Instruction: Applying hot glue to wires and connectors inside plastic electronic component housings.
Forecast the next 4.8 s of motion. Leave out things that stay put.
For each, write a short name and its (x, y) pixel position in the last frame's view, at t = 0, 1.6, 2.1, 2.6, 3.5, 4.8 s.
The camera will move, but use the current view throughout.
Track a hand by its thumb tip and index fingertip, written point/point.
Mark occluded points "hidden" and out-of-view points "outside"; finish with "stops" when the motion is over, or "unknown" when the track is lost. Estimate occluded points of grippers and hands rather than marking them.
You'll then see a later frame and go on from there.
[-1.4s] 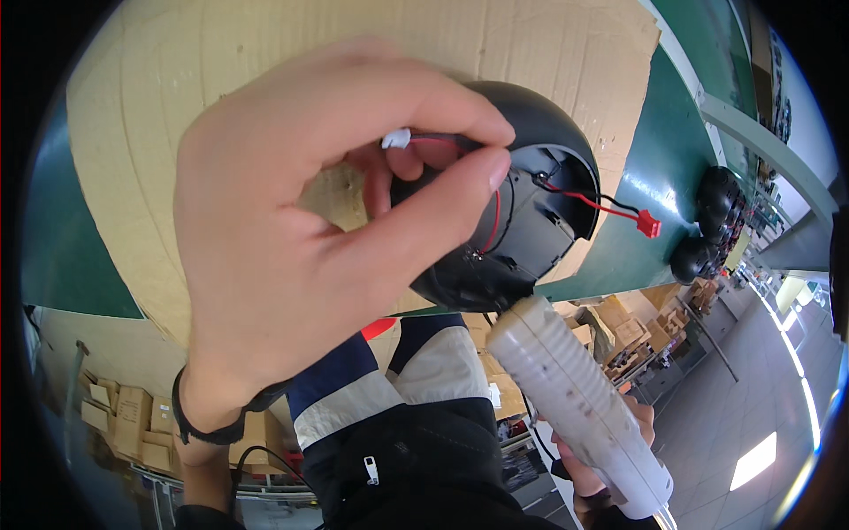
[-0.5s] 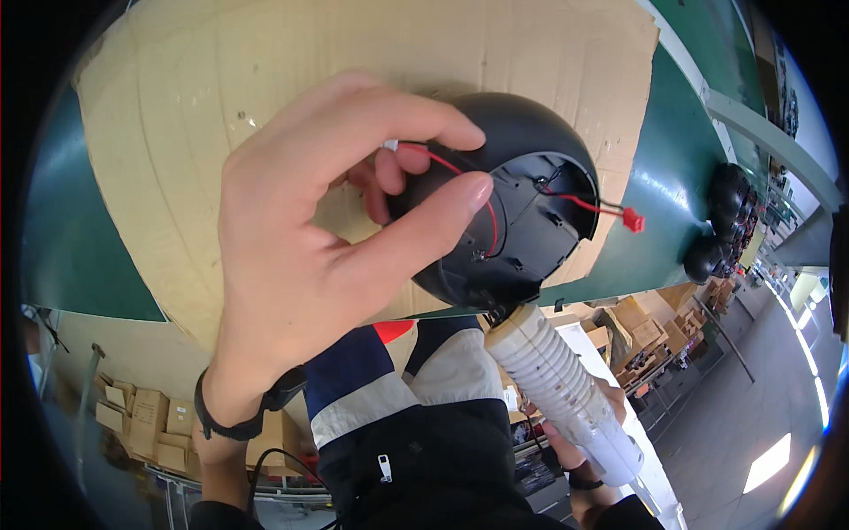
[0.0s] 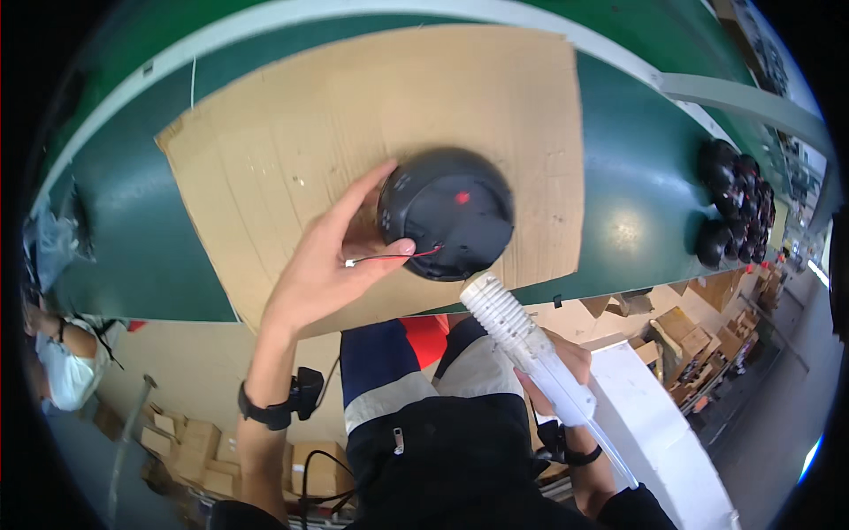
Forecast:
white hot glue gun: (528, 351) (629, 315) (587, 323) (525, 349) (512, 333) (515, 336)
round black housing with wires: (446, 215) (704, 224) stops
round black housing with wires: hidden (459, 162) (435, 230) (427, 231) (429, 236) (433, 226)
left hand: (407, 256)/(392, 172) (429, 130)/(416, 93) (415, 273)/(421, 227) (447, 168)/(458, 154) (452, 164)/(460, 154) (389, 231)/(406, 209)
right hand: (520, 377)/(521, 358) (618, 335)/(613, 306) (563, 359)/(553, 335) (516, 368)/(524, 343) (502, 354)/(514, 329) (503, 354)/(516, 333)

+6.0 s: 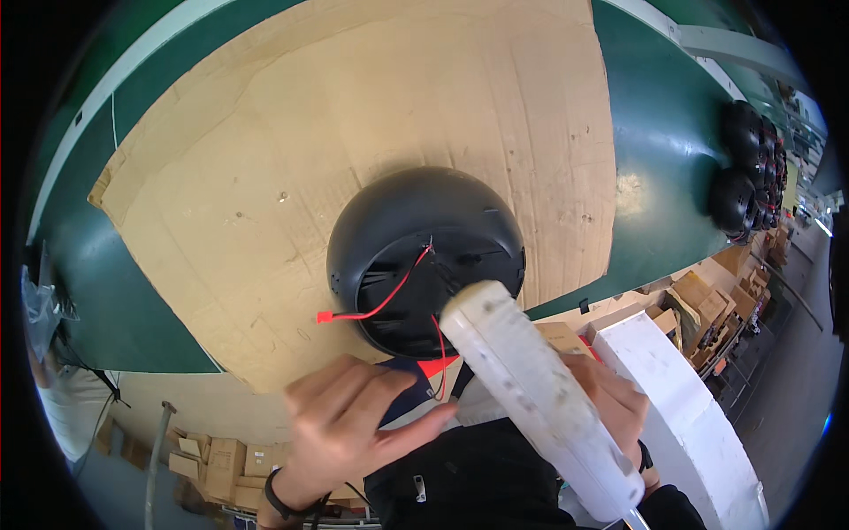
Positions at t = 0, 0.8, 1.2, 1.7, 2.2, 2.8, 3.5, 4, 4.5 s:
white hot glue gun: (544, 397) (596, 419) (594, 415) (595, 413) (591, 417) (578, 422) (567, 446) (563, 426) (562, 436)
left hand: (432, 398)/(403, 377) (449, 405)/(430, 405) (444, 407)/(425, 406) (391, 404)/(361, 397) (377, 374)/(361, 374) (361, 330)/(357, 350) (381, 338)/(376, 333) (382, 332)/(374, 332) (377, 305)/(364, 312)
right hand: (536, 415)/(545, 387) (577, 442)/(608, 411) (574, 441)/(607, 408) (577, 444)/(609, 415) (581, 438)/(605, 408) (571, 455)/(588, 417) (561, 467)/(581, 436) (554, 438)/(566, 418) (544, 439)/(559, 419)

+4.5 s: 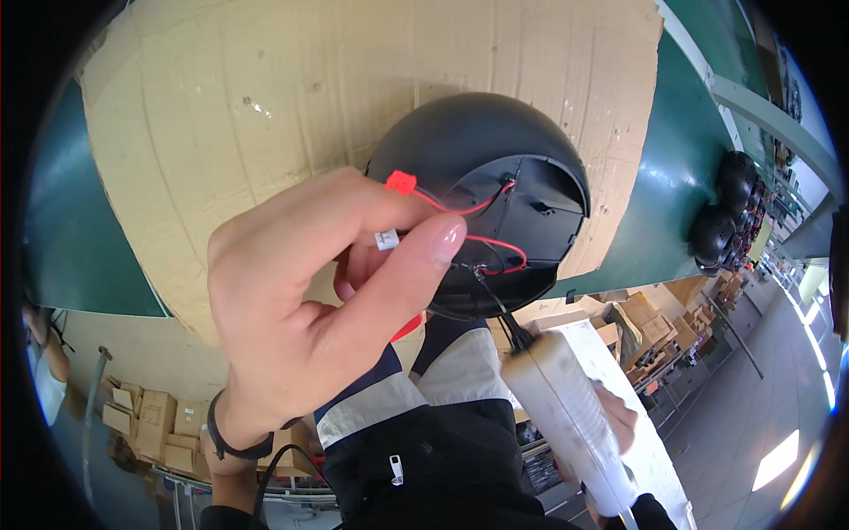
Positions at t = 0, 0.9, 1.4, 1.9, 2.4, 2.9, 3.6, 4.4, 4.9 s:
white hot glue gun: (570, 417) (549, 421) (551, 420) (655, 449) (684, 306) (596, 156) (536, 114) stops
round black housing with wires: (478, 205) (475, 201) (475, 202) (480, 204) (443, 203) (159, 219) (695, 205) (715, 211) (715, 211)
left hand: (432, 236)/(405, 245) (407, 240)/(366, 143) (397, 239)/(376, 150) (422, 244)/(363, 136) (362, 231)/(333, 124) (145, 253)/(128, 189) (657, 171)/(648, 123) unknown
right hand: (534, 422)/(551, 403) (521, 439)/(541, 406) (521, 455)/(543, 419) (615, 480)/(634, 436) (599, 269)/(588, 248) (490, 175)/(530, 136) (555, 328)/(553, 319) (514, 351)/(506, 339) (525, 356)/(517, 348)

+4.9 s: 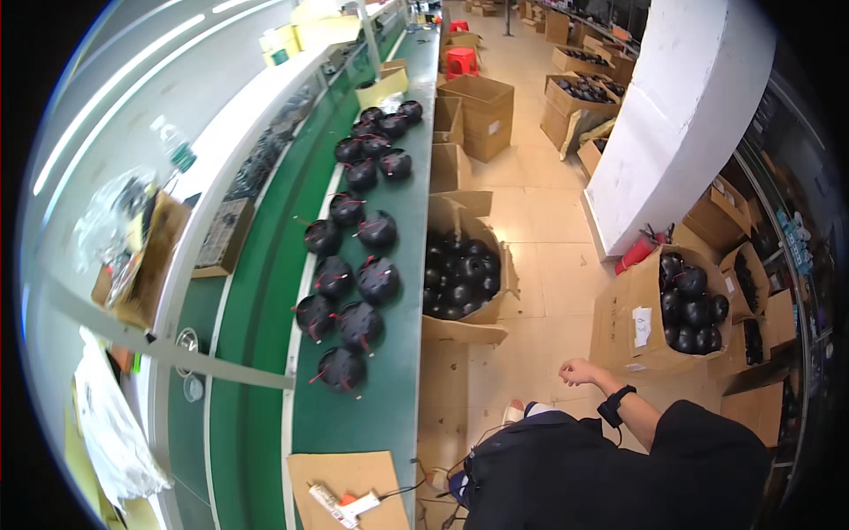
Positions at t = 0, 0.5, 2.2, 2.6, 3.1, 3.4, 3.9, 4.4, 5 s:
round black housing with wires: (394, 125) (394, 125) (457, 222) hidden hidden hidden hidden hidden hidden
round black housing with wires: (410, 113) (410, 113) (406, 112) (452, 195) hidden hidden hidden hidden hidden
round black housing with wires: (349, 150) (349, 150) (349, 150) (349, 150) (343, 161) (427, 121) hidden hidden hidden
round black housing with wires: (373, 117) (373, 117) (373, 117) (373, 117) (373, 117) (369, 125) (443, 125) hidden hidden
round black housing with wires: (361, 174) (361, 174) (361, 174) (361, 174) (361, 174) (361, 174) (361, 174) (361, 174) (419, 167)
round black housing with wires: (366, 131) (366, 131) (366, 131) (366, 131) (366, 131) (366, 131) (366, 131) (366, 131) (410, 119)
left hand: (379, 450)/(371, 450) (457, 392)/(455, 397) (478, 222)/(446, 233) (413, 173)/(407, 172) (353, 152)/(321, 159) (442, 116)/(407, 121) (444, 175)/(439, 180) (375, 175)/(350, 176) (437, 155)/(398, 176)
right hand: (560, 373)/(559, 376) (604, 341)/(600, 345) (416, 125)/(397, 112) (466, 200)/(445, 195) (403, 120)/(389, 108) (382, 130)/(355, 122) (453, 123)/(429, 125) (381, 134)/(360, 122) (418, 109)/(397, 117)

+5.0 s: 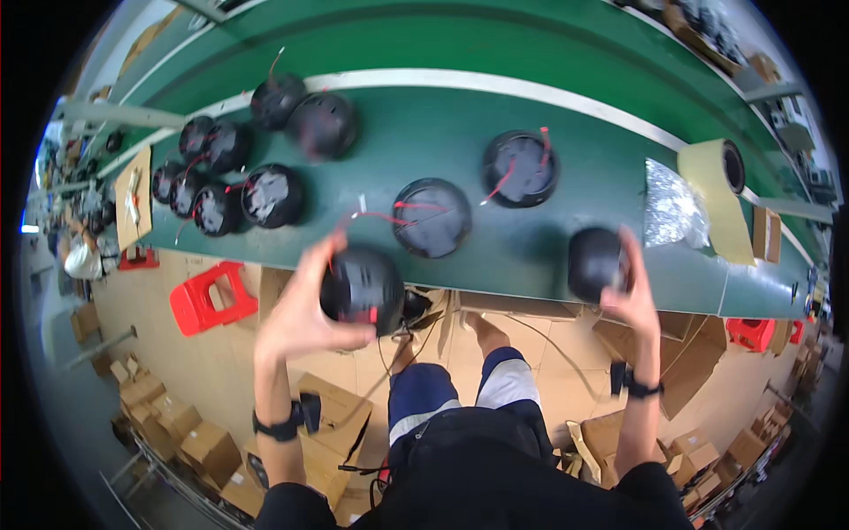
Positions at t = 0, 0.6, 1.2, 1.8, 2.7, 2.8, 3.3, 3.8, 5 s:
round black housing with wires: (362, 288) (321, 292) hidden hidden hidden hidden hidden hidden hidden
round black housing with wires: (431, 217) (431, 217) (431, 217) (431, 217) (431, 217) (431, 217) (431, 217) (368, 345) hidden
round black housing with wires: (520, 168) (520, 168) (520, 168) (520, 168) (520, 168) (520, 168) (519, 166) (486, 323) hidden
left hand: (362, 337)/(337, 242) (326, 299)/(314, 285) (399, 233)/(393, 220) (396, 233)/(397, 217) (339, 377)/(329, 366) (339, 382)/(327, 370) (440, 259)/(446, 191) (383, 366)/(350, 317) (257, 215)/(257, 213)
right hand: (599, 301)/(620, 230) (388, 318)/(389, 297) (533, 242)/(529, 240) (521, 248)/(518, 246) (562, 235)/(560, 230) (565, 233)/(566, 225) (514, 204)/(534, 128) (481, 365)/(515, 277) (443, 201)/(436, 197)

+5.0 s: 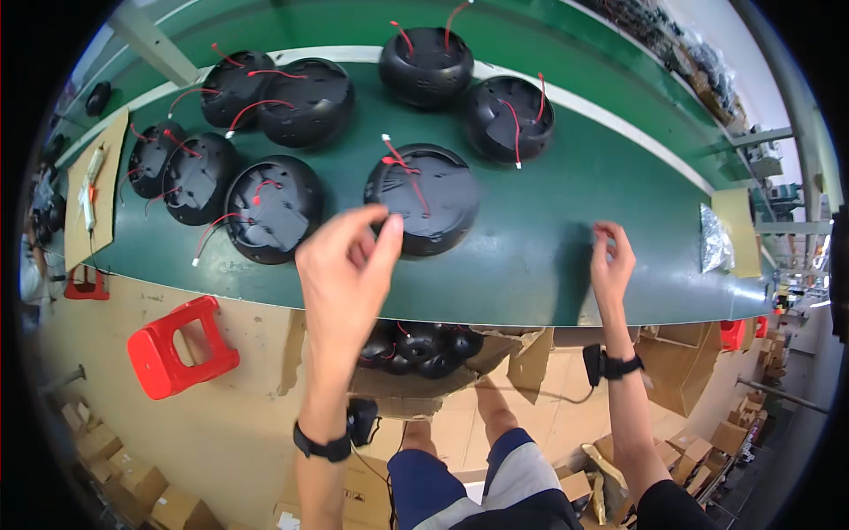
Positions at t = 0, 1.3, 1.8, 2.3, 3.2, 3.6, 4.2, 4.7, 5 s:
round black housing with wires: (509, 119) (511, 119) (522, 113) (511, 347) hidden hidden hidden hidden hidden
round black housing with wires: (422, 199) (422, 199) (422, 199) (422, 199) (417, 206) (418, 213) (469, 410) hidden hidden
left hand: (397, 232)/(384, 228) (486, 124)/(465, 122) (527, 151)/(524, 70) (534, 389)/(545, 340) (303, 281)/(293, 271) (405, 224)/(400, 215) (485, 433)/(446, 371) (412, 329)/(397, 301) (407, 116)/(388, 123)
right hand: (599, 237)/(593, 232) (580, 245)/(575, 240) (582, 247)/(578, 236) (588, 249)/(585, 235) (408, 269)/(431, 159) (405, 273)/(439, 169) (486, 432)/(458, 389) (550, 217)/(551, 187) (541, 221)/(544, 190)

